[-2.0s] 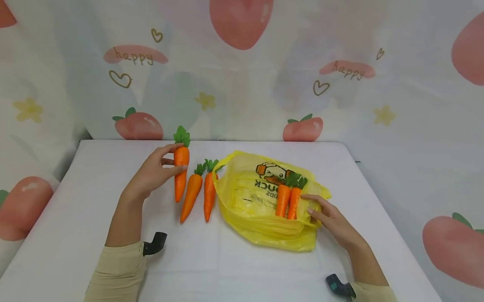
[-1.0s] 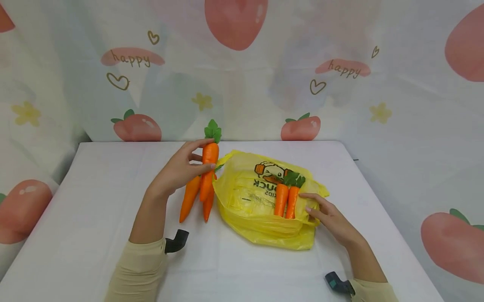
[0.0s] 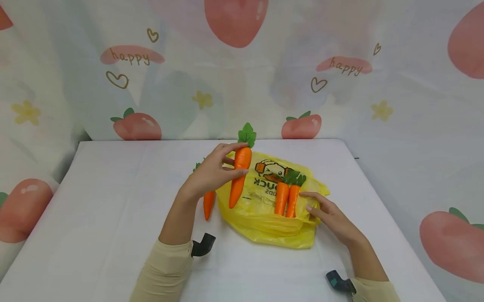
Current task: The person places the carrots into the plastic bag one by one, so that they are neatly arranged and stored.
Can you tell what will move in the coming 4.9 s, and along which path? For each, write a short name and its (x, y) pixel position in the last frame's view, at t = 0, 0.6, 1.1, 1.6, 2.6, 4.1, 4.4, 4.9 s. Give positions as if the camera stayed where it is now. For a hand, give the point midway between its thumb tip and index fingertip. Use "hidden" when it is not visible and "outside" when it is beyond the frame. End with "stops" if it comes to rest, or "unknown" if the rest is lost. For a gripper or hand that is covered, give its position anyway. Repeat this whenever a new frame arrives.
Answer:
orange carrot with broad green leaves: (240, 174) (254, 182) (256, 186) (259, 194) (265, 195) (273, 200) stops
left hand: (257, 159) (271, 169) (272, 173) (276, 182) (282, 183) (286, 191) (286, 191) (283, 187)

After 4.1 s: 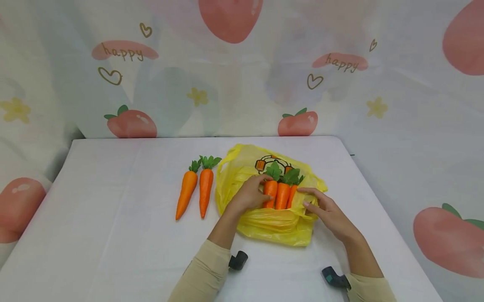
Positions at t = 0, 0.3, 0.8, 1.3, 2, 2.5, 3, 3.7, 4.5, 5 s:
left hand: (282, 189) (282, 188) (279, 185) (274, 177) (267, 167) (249, 167) (224, 165) (198, 166) (193, 173) (196, 175)

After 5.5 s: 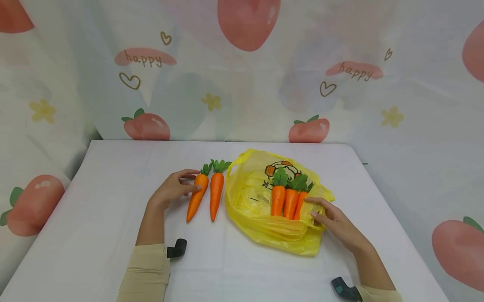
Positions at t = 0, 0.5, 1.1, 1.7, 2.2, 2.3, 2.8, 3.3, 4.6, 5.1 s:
light orange carrot with thin leaves: (197, 195) (196, 196) (195, 194) (200, 184) (204, 173) (205, 172) (215, 167) (227, 165) (259, 173) (269, 180)
left hand: (209, 180) (211, 182) (210, 180) (213, 172) (215, 161) (216, 158) (226, 153) (236, 151) (271, 157) (282, 165)

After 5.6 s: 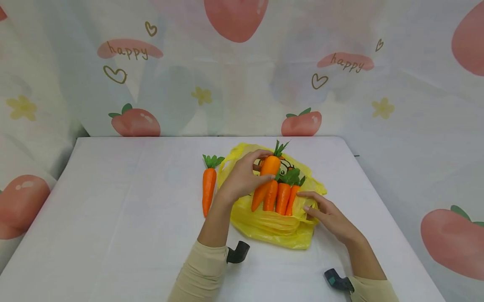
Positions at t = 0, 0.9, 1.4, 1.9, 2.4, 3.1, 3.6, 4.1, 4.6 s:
light orange carrot with thin leaves: (265, 180) (260, 185) (257, 191) stops
left hand: (282, 166) (274, 172) (270, 179) (273, 184) (272, 183) (271, 181) (271, 173) (268, 170) (260, 168)

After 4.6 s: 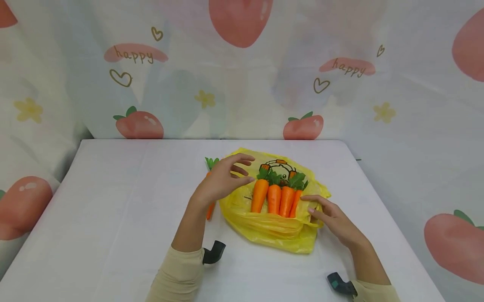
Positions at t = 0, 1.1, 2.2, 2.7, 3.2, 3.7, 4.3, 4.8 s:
orange carrot with spread green leaves: (210, 210) (210, 210) (210, 210) (210, 210) (205, 193) (201, 191) (200, 181) (202, 169)
left hand: (263, 170) (220, 161) (216, 173) (221, 176) (223, 178) (219, 177) (217, 166) (218, 154)

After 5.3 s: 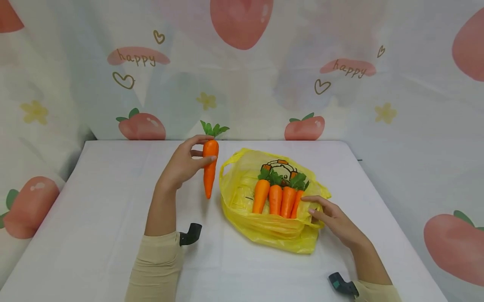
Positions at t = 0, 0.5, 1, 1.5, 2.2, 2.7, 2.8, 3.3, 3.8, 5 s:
orange carrot with spread green leaves: (209, 166) (219, 164) (232, 164) (247, 168) (262, 181) (262, 182) (261, 182) (254, 186) (252, 190) (246, 192)
left hand: (224, 148) (232, 146) (246, 146) (264, 152) (278, 166) (277, 167) (276, 167) (269, 172) (267, 179) (259, 183)

